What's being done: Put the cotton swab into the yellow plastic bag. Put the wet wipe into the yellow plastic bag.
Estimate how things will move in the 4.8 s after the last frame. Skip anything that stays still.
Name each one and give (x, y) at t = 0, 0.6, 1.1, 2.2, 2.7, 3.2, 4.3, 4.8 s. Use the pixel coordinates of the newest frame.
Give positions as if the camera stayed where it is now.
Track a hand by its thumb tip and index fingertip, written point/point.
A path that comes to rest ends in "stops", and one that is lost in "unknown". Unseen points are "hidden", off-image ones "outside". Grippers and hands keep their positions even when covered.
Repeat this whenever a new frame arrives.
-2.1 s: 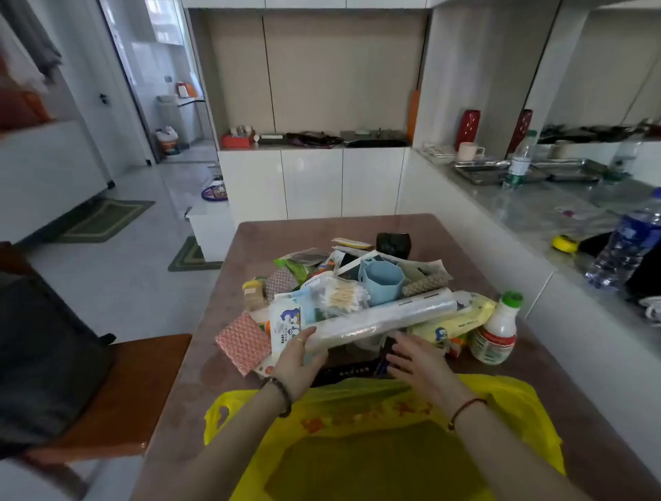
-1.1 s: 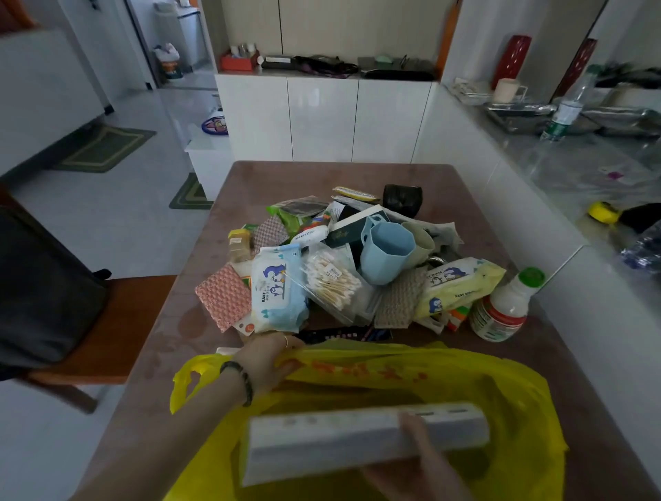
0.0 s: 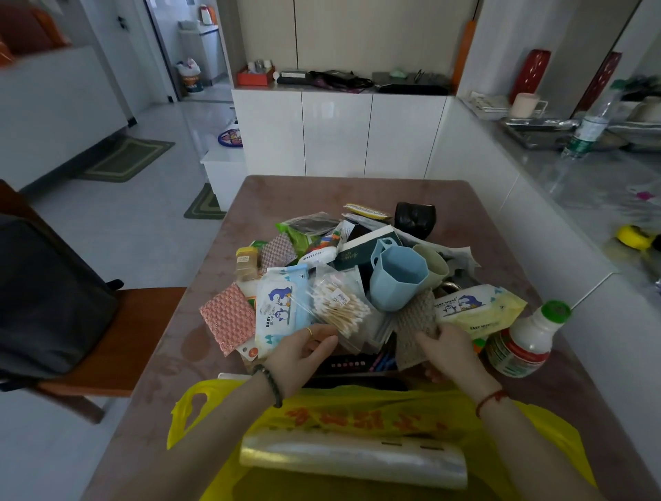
yellow plastic bag: (377, 444) (377, 444) (377, 444) (384, 482) (385, 454) (385, 454) (388, 477) (386, 485)
gray-beige woven pad: (415, 329) (287, 328) (265, 374) (243, 491) hidden hidden hidden hidden
clear bag of cotton swabs: (340, 305) (335, 302) (352, 318) (279, 483) (250, 489) stops
blue wet wipe pack: (282, 308) (282, 308) (282, 308) (282, 308) (282, 308) (284, 311) (339, 490) (307, 485)
left hand: (334, 336)/(338, 327) (290, 329)/(287, 319) (271, 371)/(267, 373) (188, 467)/(198, 412) (184, 342)/(192, 339) (269, 301)/(271, 311) (287, 374)/(280, 368) (297, 404)/(282, 366)
right hand: (416, 330)/(423, 343) (342, 301)/(354, 276) (354, 310)/(350, 306) (272, 447)/(288, 428) (274, 326)/(279, 320) (285, 314)/(304, 314) (329, 475)/(349, 450) outside

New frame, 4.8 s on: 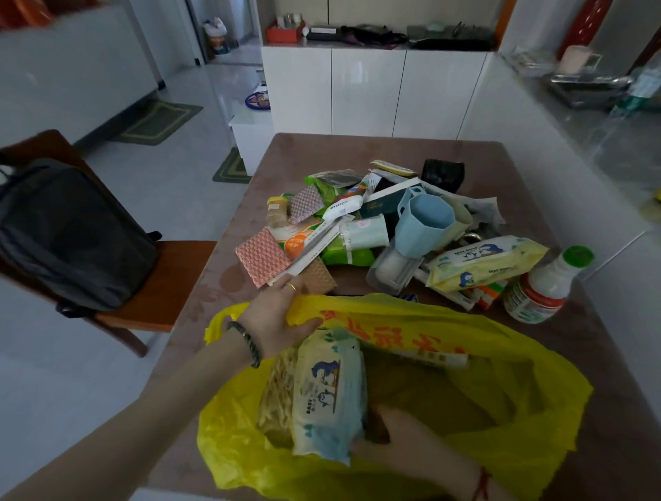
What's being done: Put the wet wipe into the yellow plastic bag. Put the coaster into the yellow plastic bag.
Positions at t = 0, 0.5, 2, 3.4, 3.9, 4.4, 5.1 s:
yellow plastic bag: (398, 403) (390, 403) (375, 406) (373, 392) (373, 392) (373, 392) (365, 403)
yellow wet wipe pack: (483, 262) (483, 262) (432, 427) hidden (393, 415) stops
pink woven pad: (262, 257) (262, 257) (262, 257) (264, 259) (274, 230) (356, 211) hidden
tan woven pad: (314, 277) (314, 277) (314, 277) (303, 287) (324, 254) (385, 253) (457, 405)
left hand: (325, 315)/(312, 288) (341, 447)/(374, 427) (388, 285)/(391, 281) (266, 246)/(241, 255) (270, 222)/(271, 215) (373, 238)/(380, 226) (396, 309)/(401, 302)
right hand: (341, 432)/(346, 410) outside (439, 418)/(440, 413) (305, 268)/(323, 267) (329, 241)/(326, 236) (385, 229)/(409, 197) (459, 374)/(469, 368)

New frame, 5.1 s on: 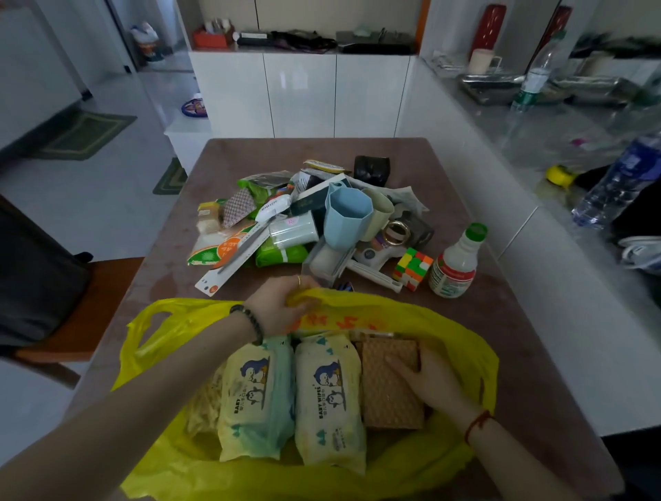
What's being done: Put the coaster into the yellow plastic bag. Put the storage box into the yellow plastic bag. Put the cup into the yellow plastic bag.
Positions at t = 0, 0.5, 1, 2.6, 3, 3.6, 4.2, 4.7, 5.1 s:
yellow plastic bag: (315, 398) (319, 369) (319, 369) (319, 369) (319, 369) (330, 367) (292, 339) stops
flat black printed box: (324, 294) (324, 294) (309, 290) (325, 312) stops
black eye mask in clear wrapper: hidden hidden (309, 306) (320, 354) stops
blue plastic cup: (347, 217) (347, 217) (347, 217) (347, 217) (345, 214) (243, 390) (229, 330) stops
left hand: (317, 298)/(323, 291) (299, 281)/(300, 295) (285, 296)/(272, 275) (290, 230)/(302, 232) (310, 275)/(319, 238) (211, 275)/(216, 259) (204, 237)/(227, 263) (283, 214)/(268, 208) (283, 211)/(280, 218)
right hand: (385, 352)/(396, 346) (363, 313)/(369, 328) (331, 301)/(352, 297) (372, 232)/(377, 220) (332, 227)/(346, 228) (257, 381)/(262, 368) (241, 282)/(234, 290) (308, 216)/(326, 215) (299, 216)/(303, 216)

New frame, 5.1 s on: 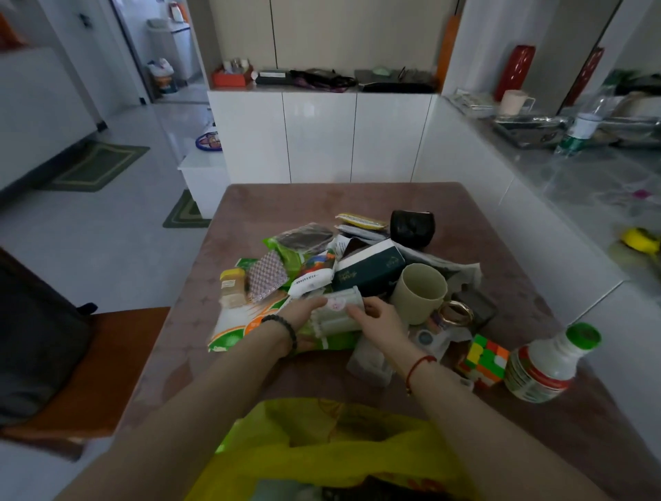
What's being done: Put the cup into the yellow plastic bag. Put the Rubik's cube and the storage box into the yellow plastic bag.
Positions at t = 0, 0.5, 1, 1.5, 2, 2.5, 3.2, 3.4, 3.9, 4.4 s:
yellow plastic bag: (330, 455) (330, 455) outside outside (399, 451) (399, 451) (375, 477) (384, 472) (369, 442) (369, 442)
pale green cotton swab container: (337, 312) (436, 328) outside (353, 458) stops
pale green mug with gold handle: (418, 293) (418, 293) (418, 293) (418, 293) (419, 294) (438, 280) (447, 477) (433, 443) (436, 451) (436, 451)
Rubik's cube: (483, 362) (483, 362) (483, 362) (483, 362) (483, 362) (483, 362) (483, 362) (483, 362) (483, 362) (469, 362)
lint roller in clear case: (372, 359) (372, 359) (372, 359) (372, 359) (372, 359) (372, 359) (372, 359) (372, 359) (372, 359) (387, 338)
left hand: (330, 299)/(322, 301) (387, 345)/(390, 299) (340, 403)/(344, 387) (356, 448)/(352, 424) (407, 291)/(399, 272) (449, 298)/(432, 256) (389, 384)/(408, 378) (401, 404)/(413, 406) (426, 432)/(402, 398) (403, 354)/(375, 300)
right hand: (347, 302)/(350, 297) (457, 314)/(475, 303) outside/(398, 485) outside/(346, 495) (446, 322)/(458, 290) (485, 298)/(476, 295) outside outside (536, 377)/(529, 376) (466, 363)/(463, 323)

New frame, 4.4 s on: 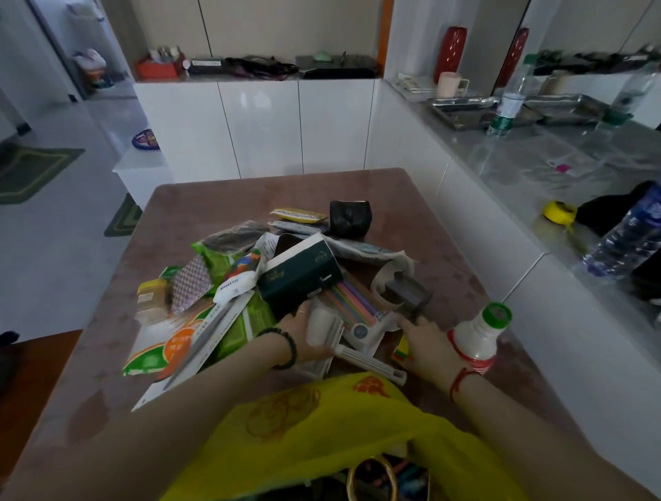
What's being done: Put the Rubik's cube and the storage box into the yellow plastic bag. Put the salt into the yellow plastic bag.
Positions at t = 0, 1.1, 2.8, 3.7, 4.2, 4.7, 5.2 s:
yellow plastic bag: (346, 439) (346, 439) (346, 439) (346, 439) (346, 439) (336, 474) (334, 474)
Rubik's cube: (404, 350) (419, 473) (434, 459) stops
lint roller in clear case: (319, 337) (278, 296) outside stops
colorful salt packet: (241, 277) (241, 277) (241, 277) (233, 273) (214, 269) outside outside
left hand: (335, 352)/(308, 298) (292, 333)/(258, 248) (72, 432)/(100, 415) (191, 282)/(193, 287) (222, 262)/(240, 238) (189, 467)/(202, 429) (196, 476)/(206, 474)
right hand: (400, 353)/(398, 311) (393, 492)/(405, 420) (201, 480)/(187, 463) (240, 263)/(245, 273) (240, 293)/(233, 269) outside outside

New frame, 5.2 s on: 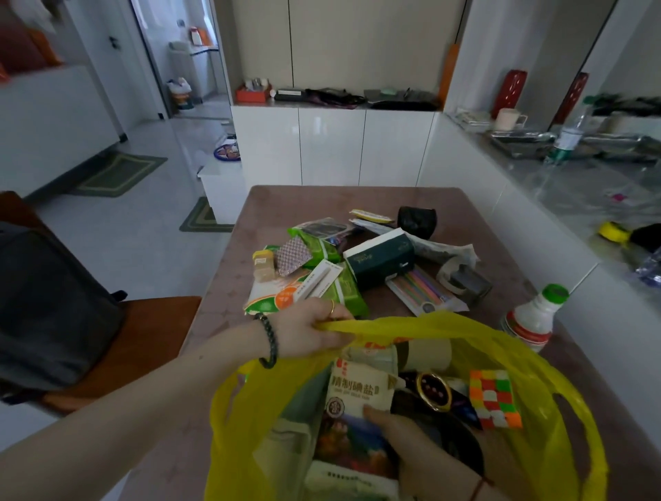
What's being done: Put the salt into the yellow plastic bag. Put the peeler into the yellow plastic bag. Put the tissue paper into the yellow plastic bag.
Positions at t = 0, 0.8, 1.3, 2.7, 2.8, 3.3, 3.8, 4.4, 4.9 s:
yellow plastic bag: (403, 413) (385, 390) (385, 390) (385, 390) (385, 390) (385, 390) (385, 390) (381, 411) (374, 421)
peeler on white and orange card: (317, 282) (302, 298) (334, 271) (420, 376) stops
bright green tissue pack: (346, 292) (346, 292) (346, 292) (346, 292) (346, 292) (335, 288) (349, 293) (509, 386) (444, 416)
left hand: (356, 336)/(361, 337) (310, 297)/(289, 283) (330, 297)/(322, 257) (327, 258)/(331, 263) (306, 241)/(307, 246) (324, 286)/(313, 287) (339, 282)/(339, 298) (391, 308)/(392, 302) (388, 323)/(398, 331)
right hand: (356, 414)/(344, 416) (317, 279)/(323, 285) (346, 259)/(361, 249) (457, 296)/(443, 303) (432, 250)/(422, 252) (336, 282)/(352, 291) (345, 288)/(358, 288) (528, 430)/(486, 362) (435, 428)/(435, 398)

